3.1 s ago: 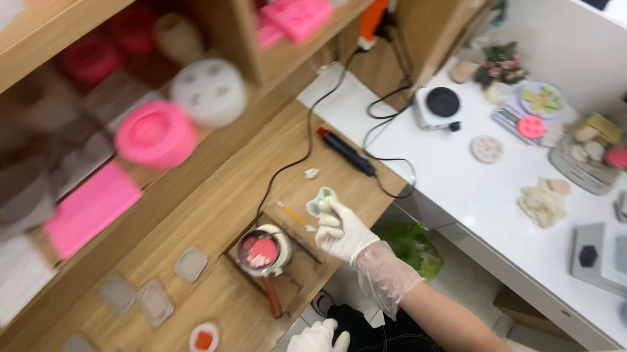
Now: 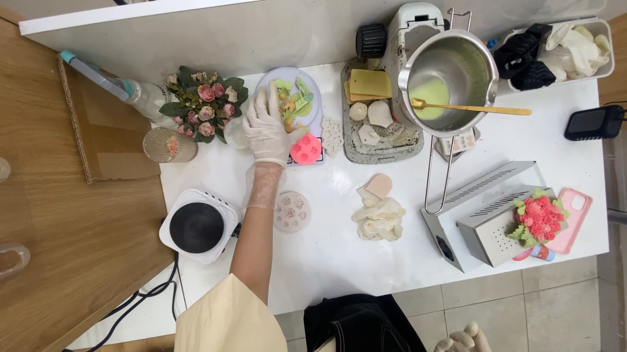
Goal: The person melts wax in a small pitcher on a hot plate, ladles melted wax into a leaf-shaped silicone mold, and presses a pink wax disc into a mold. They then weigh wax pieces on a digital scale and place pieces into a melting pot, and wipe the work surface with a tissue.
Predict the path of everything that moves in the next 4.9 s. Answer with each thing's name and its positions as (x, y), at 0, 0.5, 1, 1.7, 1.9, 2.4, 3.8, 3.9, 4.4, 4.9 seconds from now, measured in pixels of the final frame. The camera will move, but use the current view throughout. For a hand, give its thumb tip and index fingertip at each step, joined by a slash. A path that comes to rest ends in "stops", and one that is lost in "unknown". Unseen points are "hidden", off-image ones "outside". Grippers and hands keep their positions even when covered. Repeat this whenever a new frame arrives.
pale pink wax slab: (377, 186) (377, 186) (377, 186) (377, 186) (377, 186) (377, 186) (387, 246) (395, 249) (403, 269) (406, 258)
crumpled cream latex gloves: (379, 219) (379, 219) (379, 219) (379, 219) (379, 219) (379, 219) (367, 233) (370, 228) (373, 216) (373, 216)
left hand: (307, 132)/(267, 85) (301, 124)/(275, 74) (328, 165)/(290, 137) (379, 220)/(364, 199) (400, 194)/(390, 174) (381, 186)/(367, 167) (372, 263)/(362, 232) (359, 231)/(356, 208) (364, 135)/(368, 100) (371, 129)/(361, 109)
right hand: (475, 328)/(471, 326) (471, 323)/(470, 319) (460, 312)/(452, 309) (489, 306)/(482, 305) (501, 302)/(497, 304) (520, 289)/(513, 291) (399, 245)/(385, 233) (411, 246)/(395, 236) (421, 257)/(404, 250) (426, 248)/(409, 240)

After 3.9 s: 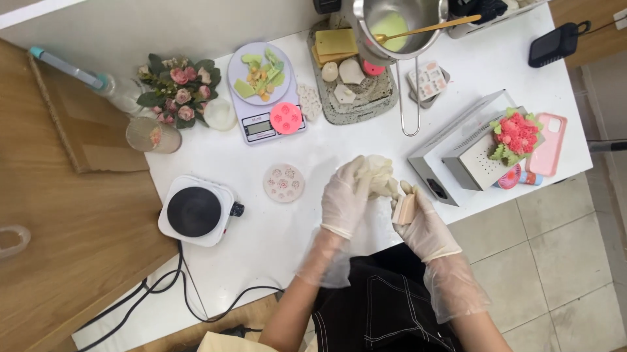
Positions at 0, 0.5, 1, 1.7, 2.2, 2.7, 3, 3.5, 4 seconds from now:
pale pink wax slab: (404, 208) (415, 227) (416, 216) (393, 190) (403, 199) (412, 208) (418, 229) (423, 237) (424, 243)
small angular white wax chunk: (344, 94) hidden hidden hidden (401, 181) hidden hidden hidden hidden
left hand: (368, 174)/(363, 155) (359, 100)/(359, 64) (365, 92)/(354, 73) (392, 170)/(388, 144) (412, 196)/(410, 159) (378, 133)/(367, 119) (361, 87)/(358, 69) (359, 86)/(348, 72) (354, 90)/(351, 72)
right hand: (420, 190)/(403, 186) (431, 202)/(414, 202) (434, 193)/(417, 191) (418, 167)/(396, 166) (406, 173)/(397, 168) (430, 189)/(417, 182) (439, 214)/(426, 206) (441, 220)/(427, 213) (443, 228)/(430, 219)

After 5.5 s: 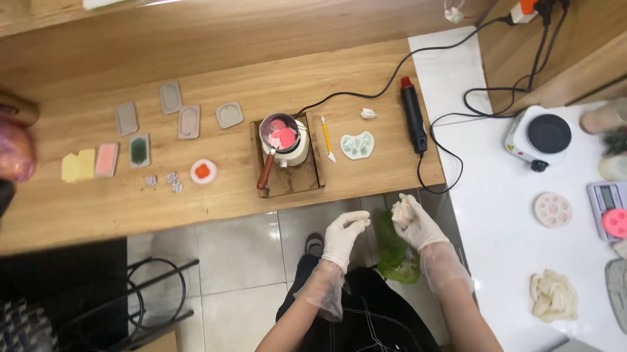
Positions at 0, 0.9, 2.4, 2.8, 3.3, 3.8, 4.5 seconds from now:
pale pink wax slab: (402, 213) hidden hidden hidden (389, 154) stops
rounded flat white wax piece: hidden hidden (332, 209) (338, 212) (338, 241) (411, 121) (449, 125)
left hand: (366, 225)/(368, 217) (272, 271)/(274, 267) (308, 264)/(299, 258) (301, 255)/(296, 251) (318, 271)/(311, 263) (336, 280)/(329, 267) (451, 232)/(454, 225)
right hand: (411, 198)/(403, 196) (360, 145)/(364, 136) (331, 217)/(323, 205) (334, 216)/(337, 211) (334, 234)/(333, 229) (420, 119)/(421, 112) (561, 292)/(553, 282)

